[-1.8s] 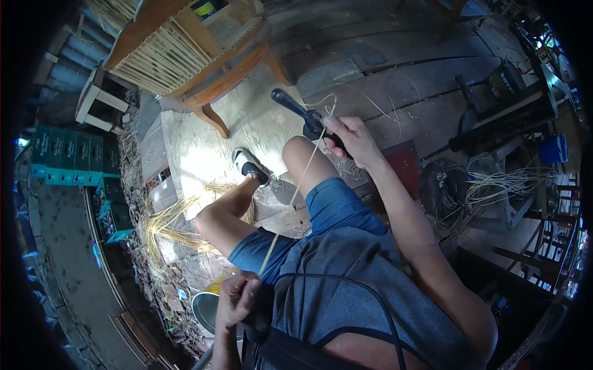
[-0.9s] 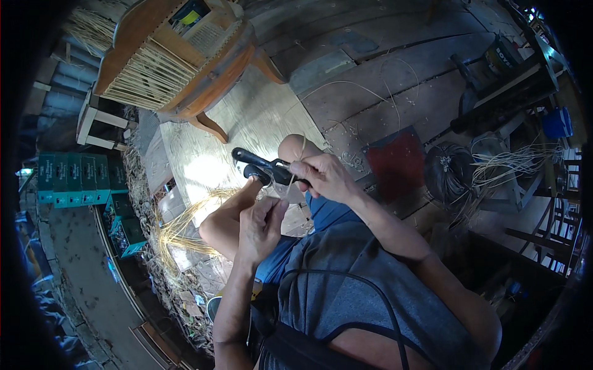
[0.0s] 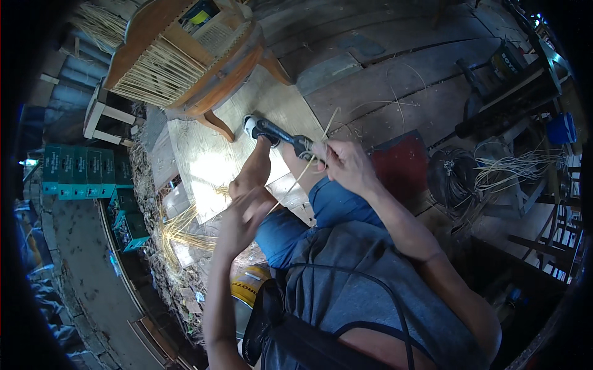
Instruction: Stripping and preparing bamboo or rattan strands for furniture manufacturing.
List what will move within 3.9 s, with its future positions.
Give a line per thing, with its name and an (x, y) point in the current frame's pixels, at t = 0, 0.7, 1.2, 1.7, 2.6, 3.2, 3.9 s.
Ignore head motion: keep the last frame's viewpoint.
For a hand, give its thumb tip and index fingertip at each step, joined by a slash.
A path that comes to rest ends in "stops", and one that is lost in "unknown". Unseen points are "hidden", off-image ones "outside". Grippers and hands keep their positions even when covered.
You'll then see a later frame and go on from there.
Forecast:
black metal spokeshave: (302, 146) (316, 134) (318, 124) (341, 104) (337, 125) (336, 126) (351, 118)
thin pale rattan strand: (304, 170) (306, 172) (301, 184) (304, 180) (333, 158) (322, 166) (332, 163)
left hand: (270, 209)/(260, 194) (279, 222)/(273, 231) (260, 269)/(258, 273) (239, 283)/(235, 285) (308, 204)/(299, 212) (318, 159)/(310, 151) (295, 216)/(290, 221)
right hand: (318, 144)/(321, 159) (327, 130)/(329, 147) (331, 120)/(331, 137) (355, 100)/(354, 118) (351, 122)/(348, 135) (350, 126)/(351, 144) (366, 114)/(365, 129)

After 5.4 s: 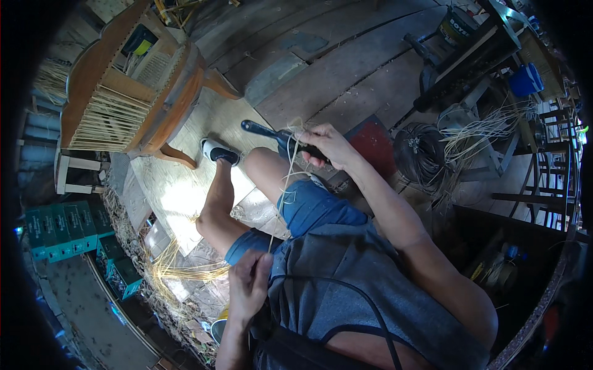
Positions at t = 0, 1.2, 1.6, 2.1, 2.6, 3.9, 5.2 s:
black metal spokeshave: (286, 142) (279, 130) (290, 102) (278, 134) (267, 127) (254, 135) (256, 127)
thin pale rattan strand: (285, 187) (279, 171) (272, 170) (286, 156) (271, 168) (268, 143) (268, 142)
left hand: (268, 256)/(269, 261) (263, 226)/(258, 238) (229, 253)/(219, 242) (279, 174)/(278, 188) (262, 219)/(261, 231) (265, 161)/(265, 171) (262, 162)/(266, 171)
right hand: (300, 132)/(300, 145) (293, 120)/(294, 136) (301, 97)/(306, 114) (291, 131)/(299, 148) (279, 119)/(283, 135) (266, 126)/(272, 140) (270, 122)/(279, 132)

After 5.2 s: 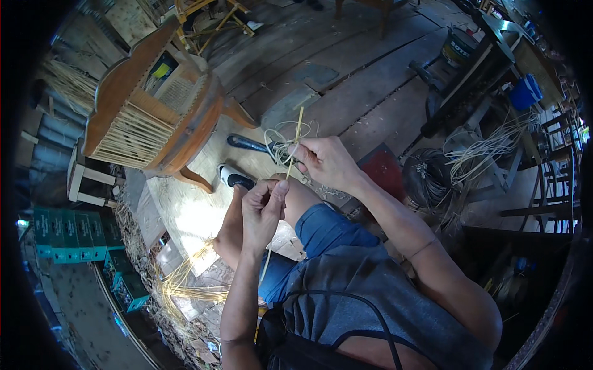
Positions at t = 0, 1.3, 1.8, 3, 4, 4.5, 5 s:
black metal spokeshave: (280, 153) (394, 110) (408, 149) (319, 127) (381, 106) (361, 107) (385, 145)
thin pale rattan strand: (290, 166) (216, 153) (170, 176) (320, 141) (270, 75) (324, 41) (262, 83)
left hand: (284, 184)/(287, 193) (70, 233)/(70, 222) unknown
right hand: (292, 149)/(299, 158) (399, 108)/(397, 115) (410, 144)/(408, 150) (335, 125)/(324, 138) (392, 105)/(382, 116) (374, 109)/(362, 118) (397, 147)/(386, 149)

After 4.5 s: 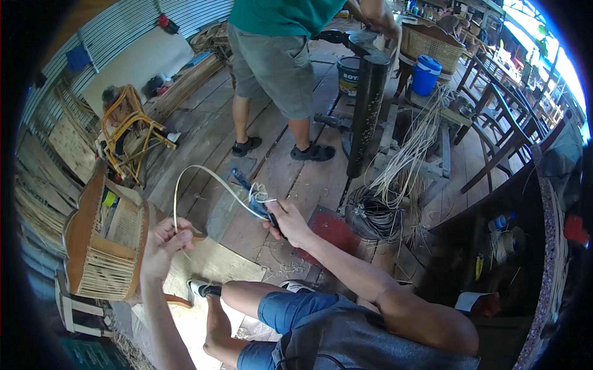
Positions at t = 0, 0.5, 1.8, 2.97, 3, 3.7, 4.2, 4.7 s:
black metal spokeshave: (259, 203) (304, 217) (384, 311) (372, 313) (374, 315) (362, 310) (276, 262) (282, 245)
thin pale rattan strand: (202, 168) (182, 211) hidden (323, 191) (332, 193) (383, 123) hidden hidden
left hand: (185, 233)/(185, 228) (42, 173)/(50, 168) (283, 62)/(283, 70) (335, 159)/(329, 162) (344, 162)/(338, 165) (368, 150)/(360, 140) (251, 247)/(270, 245) (172, 278)/(172, 272)
right hand: (270, 200)/(265, 211) (314, 214)/(307, 219) (383, 313)/(384, 315) (376, 308)/(377, 315) (375, 308)/(376, 316) (364, 305)/(365, 314) (285, 253)/(283, 269) (281, 236)/(290, 243)

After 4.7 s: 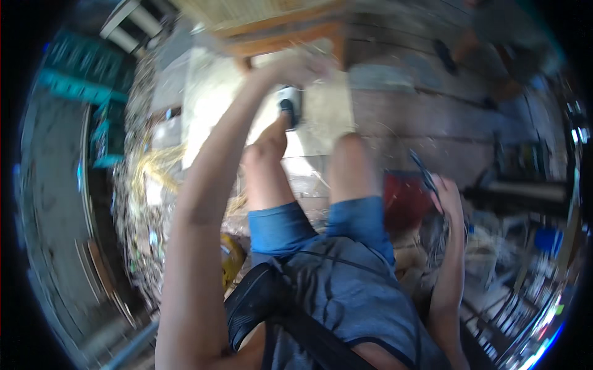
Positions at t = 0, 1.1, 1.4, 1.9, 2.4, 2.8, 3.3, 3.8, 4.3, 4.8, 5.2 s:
black metal spokeshave: (428, 180) (371, 163) (304, 186) (565, 132) (475, 170) (487, 222) hidden (574, 123) (430, 141) (404, 139) (399, 141)
thin pale rattan strand: hidden (239, 211) (241, 236) (401, 151) (350, 242) (437, 256) (497, 89) (477, 72) (385, 117) (390, 167) (384, 171)
left hand: (327, 68)/(331, 63) (256, 194)/(256, 193) (302, 230)/(303, 220) (230, 213)/(231, 203) (283, 222)/(293, 214) (443, 201)/(446, 177) (250, 84)/(248, 84) (242, 75)/(242, 71) (366, 127)/(375, 122) (379, 161)/(379, 164) (379, 162)/(379, 170)
right hand: (439, 177)/(433, 188) (383, 157)/(367, 169) (323, 173)/(306, 193) (573, 125)/(566, 112) (492, 172)/(469, 171) (518, 215)/(481, 211) unknown

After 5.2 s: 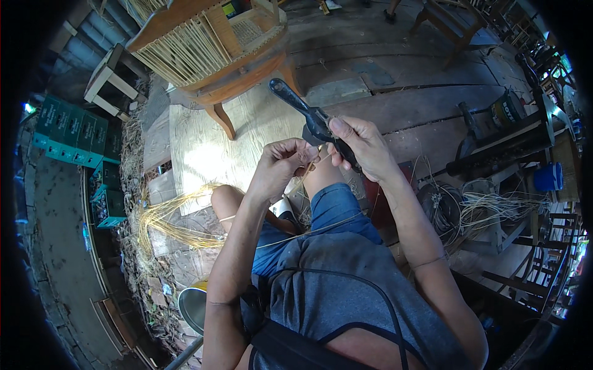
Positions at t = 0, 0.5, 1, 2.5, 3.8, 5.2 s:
black metal spokeshave: (318, 125) (410, 96) (351, 97) (477, 49) (445, 39) (474, 12)
thin pale rattan strand: (317, 153) (247, 224) (329, 118) (313, 93) (350, 71) (241, 40)
left hand: (312, 148)/(316, 155) (220, 116)/(225, 115) (312, 123)/(315, 125) (171, 172)/(170, 176) (215, 137)/(216, 132) (89, 169)/(92, 168)
right hand: (337, 120)/(325, 136) (424, 101)/(410, 115) (381, 95)/(356, 102) (481, 53)/(472, 48) (458, 46)/(440, 42) unknown

